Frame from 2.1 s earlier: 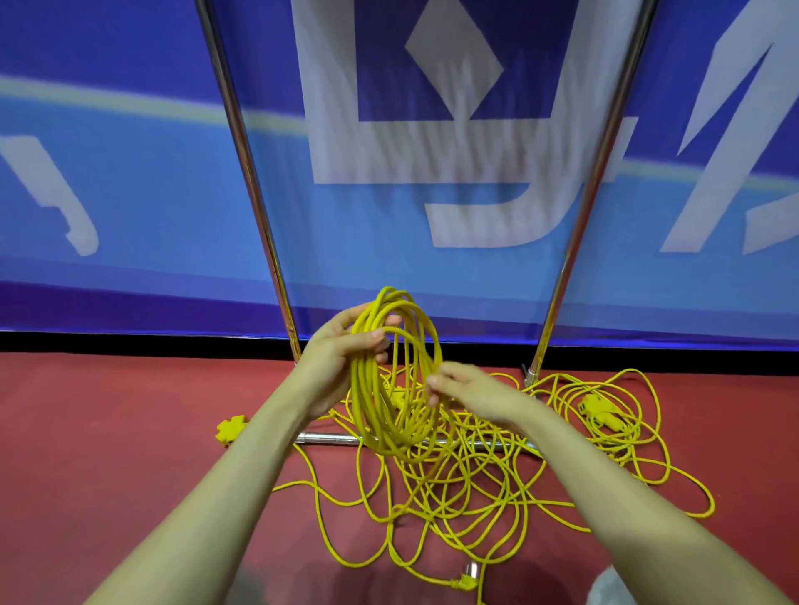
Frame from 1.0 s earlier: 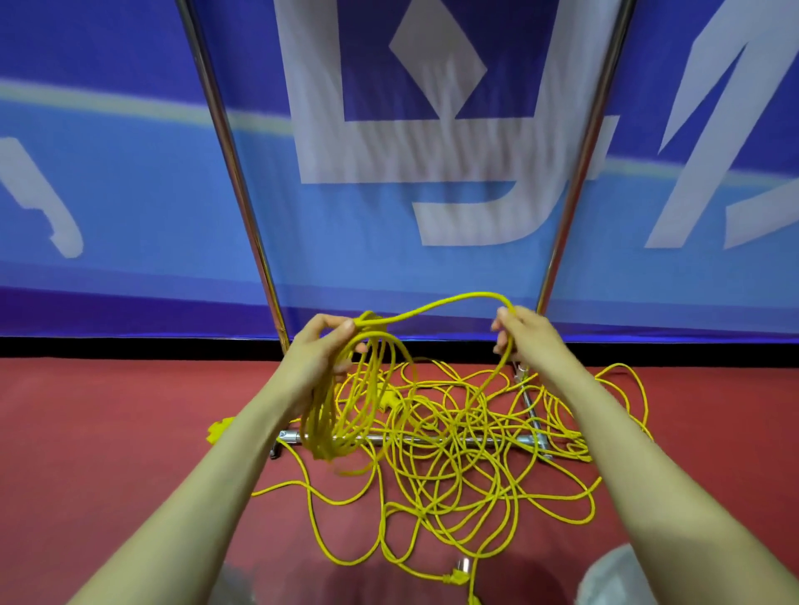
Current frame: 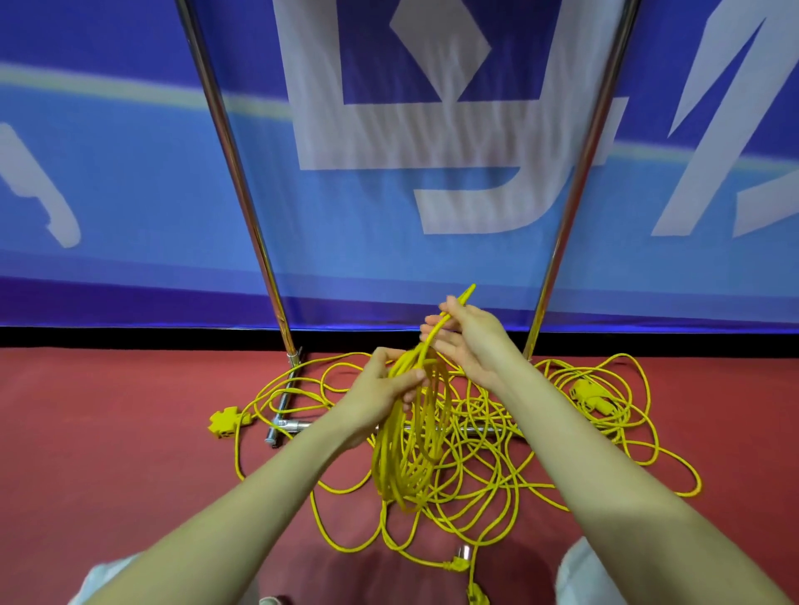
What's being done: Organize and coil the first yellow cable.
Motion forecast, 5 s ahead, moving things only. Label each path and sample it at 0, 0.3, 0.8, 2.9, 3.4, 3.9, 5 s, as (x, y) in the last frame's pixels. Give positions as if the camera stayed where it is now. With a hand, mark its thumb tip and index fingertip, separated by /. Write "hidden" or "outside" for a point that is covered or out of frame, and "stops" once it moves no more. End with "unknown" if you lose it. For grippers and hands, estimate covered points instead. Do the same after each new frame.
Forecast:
yellow extension cable: (407, 427) (386, 402) (362, 390) (346, 362) (358, 375) (373, 387) (388, 408)
left hand: (424, 374)/(413, 362) (399, 341)/(402, 352) (374, 325)/(366, 321) (302, 290)/(311, 294) (315, 295)/(321, 301) (344, 301)/(358, 311) (394, 321)/(414, 339)
right hand: (445, 298)/(435, 308) (427, 356)/(414, 349) (434, 334)/(422, 331) (435, 415)/(412, 403) (403, 405)/(422, 385) (391, 375)/(415, 349) (420, 319)/(425, 309)

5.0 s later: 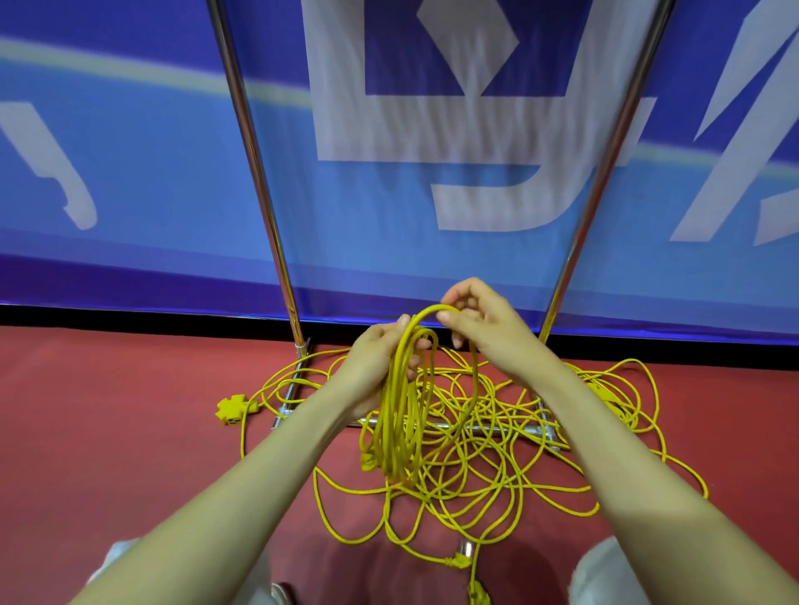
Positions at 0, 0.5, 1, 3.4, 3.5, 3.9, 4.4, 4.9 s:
yellow extension cable: (402, 402) (415, 405) (377, 363) (366, 359) (361, 356) (371, 363) (376, 376) (379, 381)
left hand: (411, 315)/(430, 334) (429, 334)/(445, 340) (395, 319)/(379, 303) (335, 285)/(322, 273) (325, 281)/(311, 272) (344, 288)/(333, 281) (369, 296)/(361, 284) (397, 311)/(387, 292)
right hand: (438, 315)/(444, 304) (440, 326)/(452, 327) (476, 325)/(478, 332) unknown

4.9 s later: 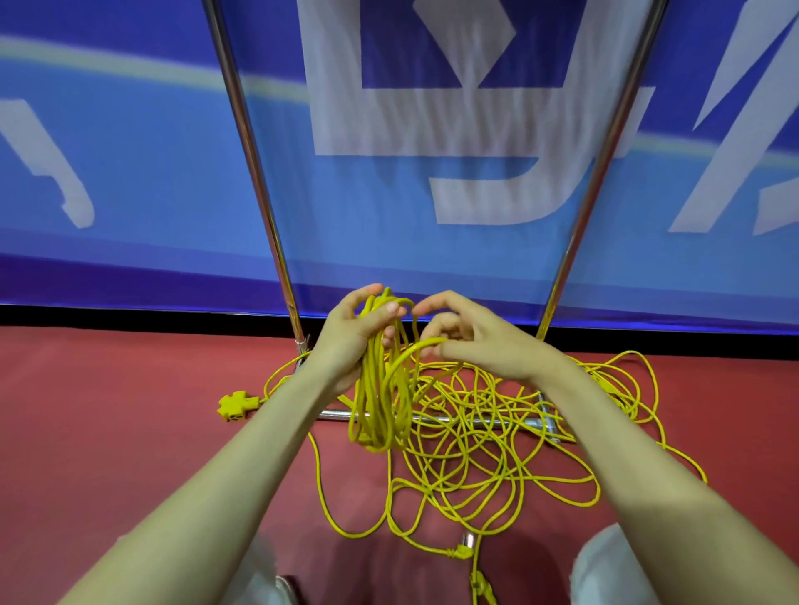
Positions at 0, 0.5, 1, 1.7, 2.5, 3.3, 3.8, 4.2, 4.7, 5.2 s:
yellow extension cable: (380, 374) (405, 386) (385, 386) (422, 405) (371, 378) (367, 345) (373, 348) (350, 343) (374, 363) (392, 379)
left hand: (397, 304)/(386, 286) (424, 334)/(416, 299) (414, 343)/(406, 306) (441, 350)/(428, 325) (387, 322)/(364, 286) (333, 278)/(343, 260) (329, 270)/(339, 261) (302, 276)/(298, 273) (334, 282)/(351, 285) (382, 301)/(394, 298)
right hand: (426, 352)/(415, 321) (423, 329)/(437, 328) (492, 270)/(488, 271) (469, 313)/(458, 308) (487, 317)/(497, 314) (502, 369)/(490, 352) (478, 390)/(460, 377) (442, 401)/(409, 378) (421, 387)/(436, 373) (400, 362)/(436, 327)

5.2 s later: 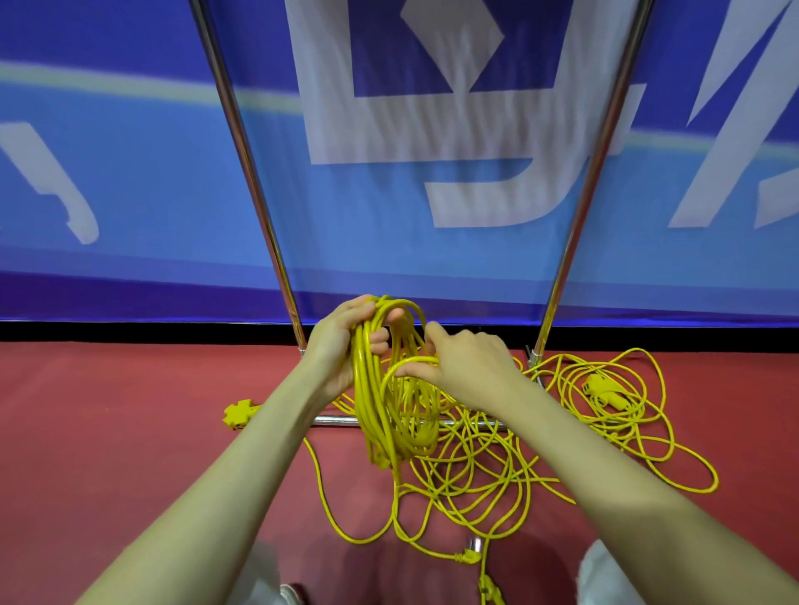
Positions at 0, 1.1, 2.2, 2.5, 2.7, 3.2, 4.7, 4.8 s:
yellow extension cable: (390, 384) (385, 400) (413, 396) (386, 377) (379, 375) (360, 386) (389, 384) (390, 384)
left hand: (377, 307)/(389, 304) (418, 345)/(418, 318) (421, 337)/(401, 316) (387, 313)/(366, 296) (383, 307)/(358, 288) (374, 310)/(356, 296) (387, 301)/(375, 292) (386, 301)/(375, 291)
right hand: (397, 367)/(433, 331) (439, 351)/(445, 351) (444, 351)/(430, 328) (410, 392)/(400, 398) (418, 383)/(406, 394) (512, 327)/(504, 312) (392, 366)/(413, 339) (394, 365)/(429, 345)

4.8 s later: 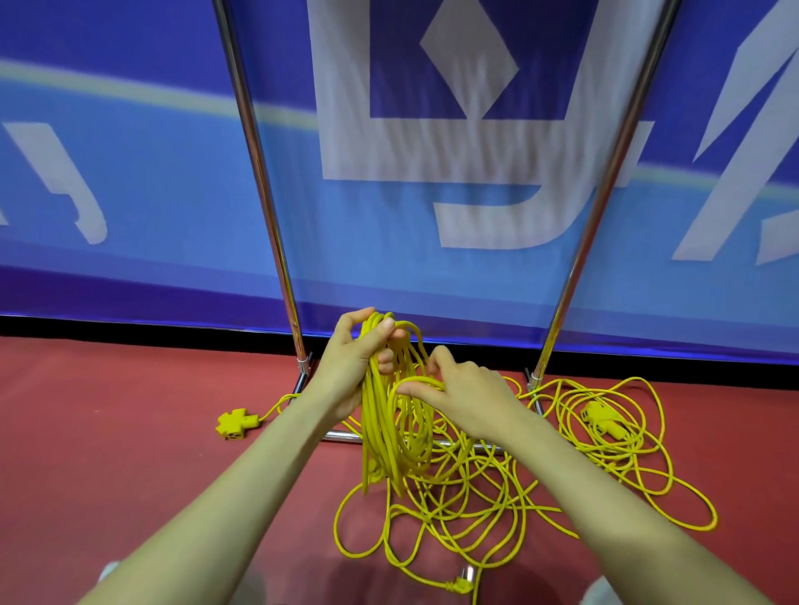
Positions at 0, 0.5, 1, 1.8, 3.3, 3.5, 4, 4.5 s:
yellow extension cable: (392, 404) (395, 418) (397, 403) (417, 419) (362, 363) (348, 363) (362, 387) (358, 390)
left hand: (393, 320)/(381, 309) (408, 324)/(407, 329) (403, 331)/(400, 311) (428, 359)/(411, 339) (307, 277)/(310, 270) (301, 283)/(295, 278) (341, 290)/(350, 291) (358, 308)/(356, 296)
right hand: (397, 386)/(433, 367) (418, 351)/(449, 327) (445, 389)/(452, 386) (466, 336)/(460, 328) (456, 424)/(439, 412) (432, 427)/(416, 420) (385, 416)/(402, 380) (391, 421)/(386, 390)

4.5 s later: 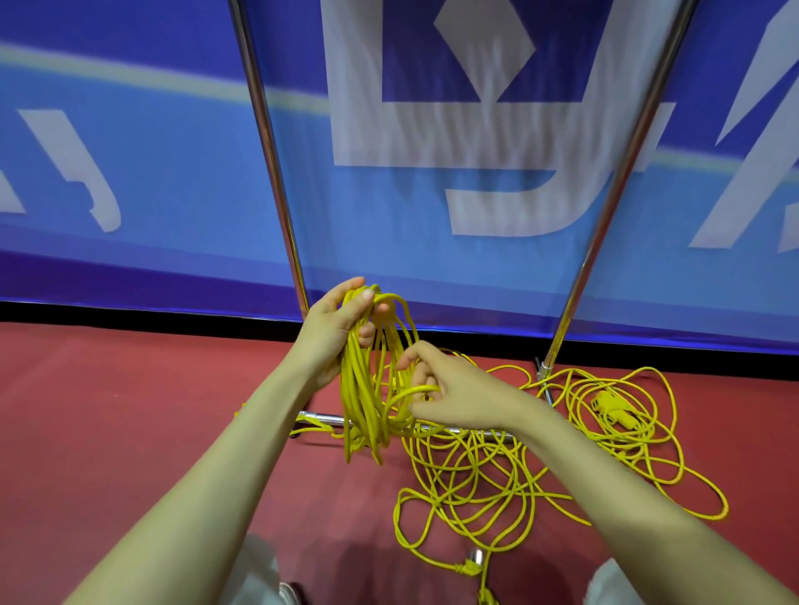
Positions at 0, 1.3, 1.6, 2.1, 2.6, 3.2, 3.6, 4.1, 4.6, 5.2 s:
yellow extension cable: (372, 374) (375, 391) (361, 379) (391, 418) (391, 385) (370, 383) (376, 356) (360, 411) (401, 432) (393, 417)
left hand: (372, 293)/(369, 281) (402, 320)/(399, 300) (375, 307)/(373, 286) (411, 335)/(418, 328) (395, 318)/(397, 293) (368, 292)/(380, 297) (326, 266)/(340, 264) (403, 374)/(394, 340) (443, 404)/(438, 373) (410, 340)/(399, 331)
right hand: (404, 405)/(400, 374) (408, 341)/(405, 367) (421, 353)/(421, 357) (424, 346)/(425, 343) (443, 390)/(449, 390) (468, 324)/(454, 324) (464, 397)/(465, 400) (458, 313)/(448, 317) (465, 297)/(451, 287) (435, 405)/(428, 398)

